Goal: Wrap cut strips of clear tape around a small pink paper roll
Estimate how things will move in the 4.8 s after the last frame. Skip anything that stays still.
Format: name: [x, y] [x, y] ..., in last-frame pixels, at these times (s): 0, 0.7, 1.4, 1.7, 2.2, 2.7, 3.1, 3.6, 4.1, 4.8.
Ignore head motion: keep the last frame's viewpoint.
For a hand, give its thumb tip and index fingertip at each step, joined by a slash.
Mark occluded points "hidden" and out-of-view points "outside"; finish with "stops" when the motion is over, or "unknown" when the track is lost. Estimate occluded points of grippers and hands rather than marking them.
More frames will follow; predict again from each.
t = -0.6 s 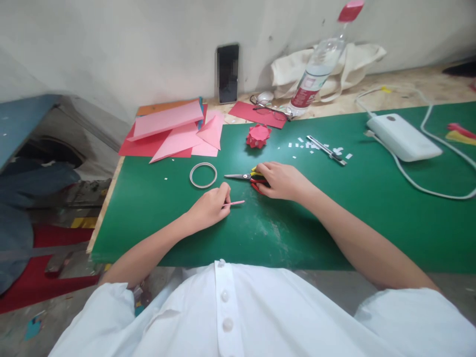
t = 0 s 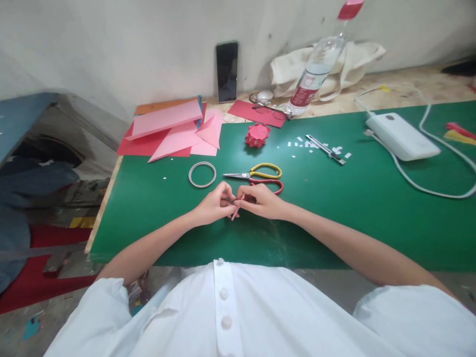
small pink paper roll: [237, 210] [234, 201] [235, 203] [236, 196] [238, 199] [238, 197] [238, 199] [236, 190] [237, 191] [238, 195]
left hand: [244, 207]/[229, 196] [239, 201]/[224, 191] [241, 204]/[230, 193] [241, 198]/[225, 189] [240, 202]/[226, 193] [240, 199]/[228, 189] [241, 201]/[223, 188] [235, 190]/[233, 190] [238, 193]/[237, 191] [238, 195]/[236, 193]
right hand: [234, 202]/[241, 205] [238, 200]/[241, 201] [233, 204]/[237, 202] [236, 198]/[242, 199] [240, 200]/[238, 202] [243, 196]/[244, 204] [241, 199]/[241, 204] [240, 190]/[244, 194] [240, 190]/[244, 194] [240, 194]/[242, 198]

